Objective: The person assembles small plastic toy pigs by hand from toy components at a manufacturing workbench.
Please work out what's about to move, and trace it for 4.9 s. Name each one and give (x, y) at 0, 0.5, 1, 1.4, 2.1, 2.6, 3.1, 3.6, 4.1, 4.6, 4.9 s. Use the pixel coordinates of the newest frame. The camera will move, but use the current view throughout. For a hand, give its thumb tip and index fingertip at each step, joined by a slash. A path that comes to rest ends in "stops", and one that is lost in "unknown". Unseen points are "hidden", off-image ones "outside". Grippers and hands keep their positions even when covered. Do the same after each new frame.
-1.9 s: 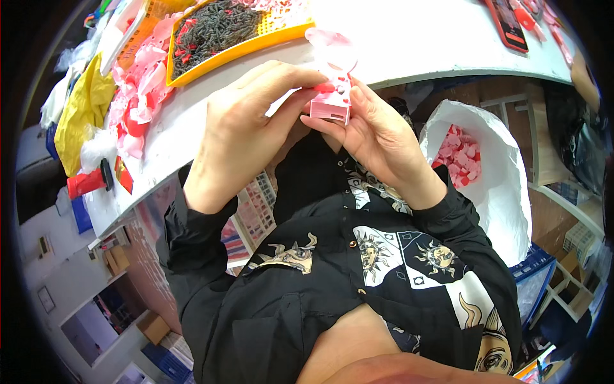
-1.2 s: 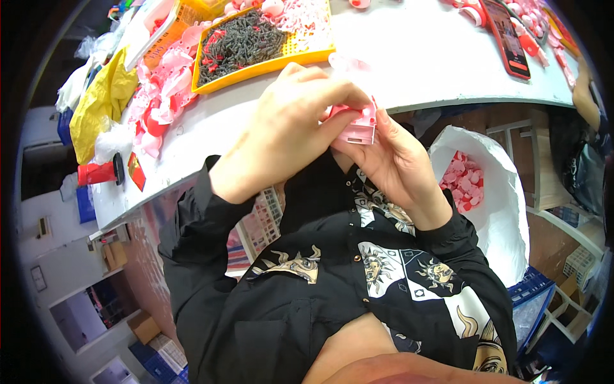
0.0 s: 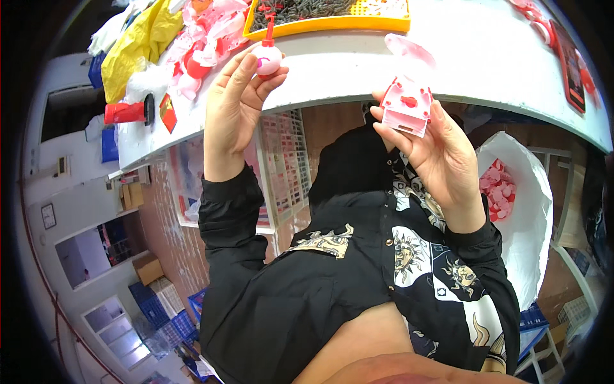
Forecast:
pink and red pig front shell with face opening: (408, 92) (383, 121) (382, 127) (382, 132) (384, 137) (380, 148) (387, 130) (409, 111) (419, 112) (418, 112) (412, 111)
pink face ball with red stem: (267, 60) (330, 84) (341, 91) (364, 99) (383, 105) (375, 114) (386, 99) (413, 84) (425, 87) (424, 85) (417, 84)
left hand: (243, 60)/(264, 49) (335, 107)/(324, 59) (341, 114)/(344, 62) (351, 125)/(364, 75) (355, 120)/(383, 89) (373, 135)/(369, 99) (366, 143)/(370, 132) (350, 83)/(357, 63) (337, 7)/(336, 1) (339, 10)/(338, 6) (339, 2)/outside
right hand: (440, 100)/(400, 84) (409, 126)/(375, 107) (411, 131)/(371, 114) (413, 134)/(366, 119) (414, 142)/(374, 118) (402, 152)/(372, 129) (414, 132)/(378, 115) (440, 114)/(396, 101) (452, 117)/(410, 100) (452, 119)/(409, 100) (445, 117)/(403, 100)

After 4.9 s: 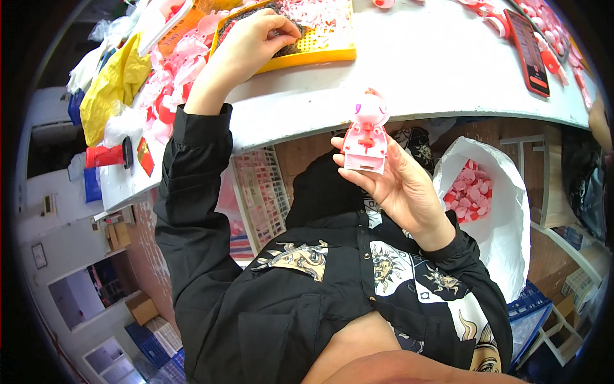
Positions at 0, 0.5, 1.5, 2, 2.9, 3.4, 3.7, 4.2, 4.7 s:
pink and red pig front shell with face opening: (366, 137) (364, 139) (378, 120) (370, 130) (401, 121) (390, 125) (385, 129) (375, 127) (365, 106)
pink face ball with red stem: (369, 110) (367, 111) (379, 93) (369, 101) (404, 93) (392, 97) (388, 102) (376, 101) (369, 80)
small pale pink toy arm: hidden hidden (352, 100) (344, 120) hidden hidden hidden (350, 122) (338, 102)
left hand: (291, 36)/(295, 29) (324, 40)/(324, 35) (325, 103)/(342, 90) (316, 137)/(345, 125) (317, 25)/(316, 17) (321, 36)/(318, 31) (323, 37)/(319, 31) (307, 29)/(307, 22) (353, 77)/(359, 63)
right hand: (398, 138)/(358, 127) (395, 141)/(357, 127) (413, 121)/(366, 112) (413, 125)/(359, 118) (440, 124)/(385, 110) (427, 126)/(375, 115) (423, 130)/(371, 119) (410, 127)/(361, 118) (398, 108)/(358, 97)

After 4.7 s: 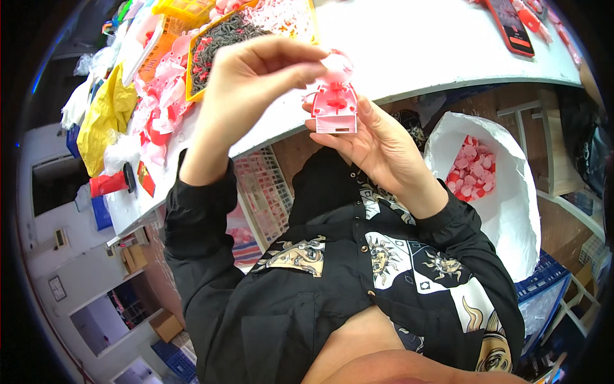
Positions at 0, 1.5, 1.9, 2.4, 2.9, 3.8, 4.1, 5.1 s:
pink and red pig front shell with face opening: (336, 97) (329, 95) (330, 96) (326, 97) (331, 106) (334, 112) (328, 117) (331, 119)
pink face ball with red stem: (335, 70) (334, 66) (335, 66) (329, 64) (328, 68) (329, 88) (324, 93) (327, 93)
small pale pink toy arm: (308, 98) hidden hidden (300, 91) hidden hidden hidden (305, 120)
small pale pink toy arm: hidden (347, 77) (351, 78) (346, 80) (345, 90) (359, 104) (355, 108) (358, 109)
left hand: (314, 71)/(319, 55) (320, 80)/(325, 64) (328, 82)/(330, 67) (325, 80)/(310, 75) (322, 94)/(331, 79) (293, 71)/(301, 55) (263, 36)/(260, 30) (243, 26)/(250, 24)
right hand: (368, 93)/(328, 89) (358, 89)/(326, 78) (359, 89)/(328, 79) (356, 92)/(323, 82) (359, 94)/(322, 92) (363, 108)/(324, 107) (360, 115)/(323, 110) (362, 121)/(329, 111)

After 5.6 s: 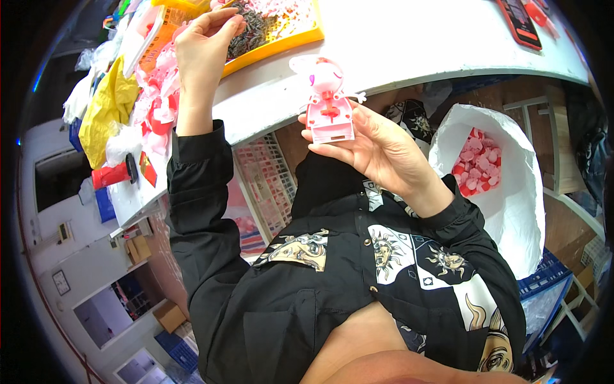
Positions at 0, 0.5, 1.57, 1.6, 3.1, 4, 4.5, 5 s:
pink and red pig front shell with face opening: (329, 106) (338, 105) (330, 101) (330, 101) (298, 108) (272, 111) (282, 104) (280, 101)
pink face ball with red stem: (325, 79) (329, 75) (327, 76) (326, 76) (302, 83) hidden hidden hidden
small pale pink toy arm: (357, 96) (365, 93) (361, 94) (361, 94) (330, 105) (266, 141) (272, 128) (268, 124)
small dark metal spring: (240, 14) (332, 105) (330, 106) (329, 106) (299, 115) hidden hidden hidden
pink and red pig back shell: hidden hidden (175, 82) (172, 82) (221, 122) (221, 114) (245, 103) (244, 99)
left hand: (234, 18)/(233, 10) (311, 111)/(319, 95) (174, 89)/(165, 79) (174, 92)/(165, 83) (231, 139)/(210, 123) (237, 162)/(209, 122) (242, 149)/(228, 108) (246, 146)/(234, 109)
right hand: (361, 107)/(328, 98) (369, 105)/(330, 93) (365, 104)/(323, 97) (364, 104)/(322, 98) (326, 114)/(292, 99) (275, 157)/(274, 94) (279, 144)/(280, 89) (280, 145)/(282, 94)

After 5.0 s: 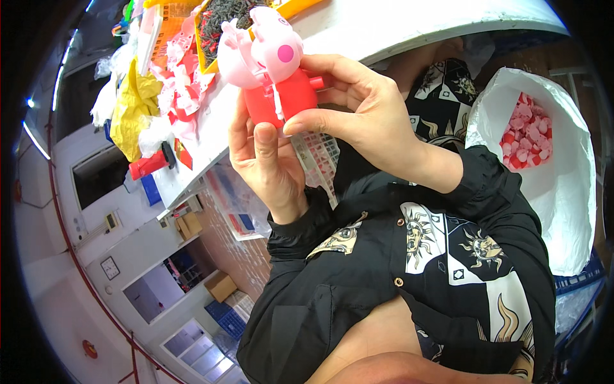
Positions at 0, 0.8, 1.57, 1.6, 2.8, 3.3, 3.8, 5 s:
pink and red pig front shell with face opening: (287, 75) (301, 68) (294, 89) (292, 91) (312, 100) (310, 104) (376, 177) (383, 153)
small pale pink toy arm: (277, 102) (297, 92) (288, 114) (284, 116) (306, 117) (299, 127) (365, 181) (404, 157)
pink and red pig back shell: (248, 79) (269, 75) (263, 95) (261, 96) (285, 100) (281, 106) (365, 168) hidden
left hand: (255, 130)/(242, 91) (294, 113)/(263, 78) (305, 131)/(249, 90) (302, 132)/(246, 91) (319, 130)/(269, 90) (313, 141)/(269, 95) (362, 198)/(363, 152) (372, 169)/(381, 153)
right hand: (291, 124)/(290, 65) (306, 111)/(297, 60) (303, 129)/(293, 73) (299, 132)/(288, 70) (299, 82)/(276, 39) (315, 109)/(280, 33) (390, 180)/(366, 150) (391, 114)/(372, 117)

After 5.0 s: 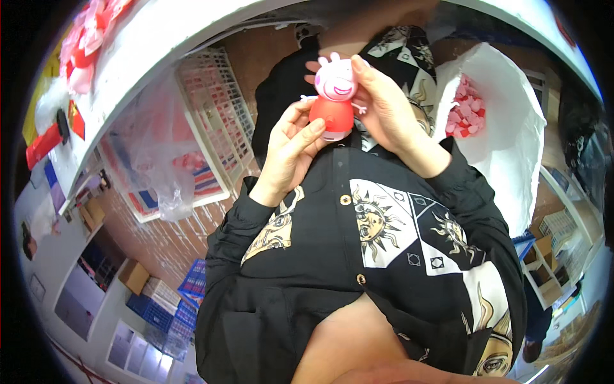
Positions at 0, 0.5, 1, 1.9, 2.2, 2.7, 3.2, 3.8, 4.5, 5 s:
pink and red pig front shell with face opening: (334, 102) (345, 104) (346, 106) (350, 118) (352, 119) (355, 122) stops
pink face ball with red stem: (338, 88) (348, 90) (351, 90) (354, 103) (358, 106) (361, 112) (360, 107) (363, 107) (364, 111) (363, 112)
small pale pink toy arm: (308, 98) (322, 108) (322, 109) (325, 121) (328, 121) (332, 123) (331, 118) (335, 120) stops
small pale pink toy arm: (360, 108) (369, 106) (371, 112) (373, 123) (376, 121) (379, 126) (379, 120) (381, 118) (382, 126) hidden
left hand: (318, 119)/(325, 102) (342, 129)/(341, 101) (343, 131)/(343, 105) (348, 146)/(344, 118) (351, 148)/(344, 115) (352, 151)/(347, 117) (354, 145)/(348, 113) (367, 149)/(355, 114) (367, 154)/(359, 119) (363, 155)/(357, 118)
right hand: (360, 56)/(324, 59) (360, 70)/(335, 64) (343, 90)/(337, 68) (352, 106)/(341, 98) (365, 106)/(346, 91) (360, 109)/(348, 82) (376, 79)/(346, 79) (379, 80)/(350, 75) (360, 106)/(351, 86) (351, 119)/(349, 84)

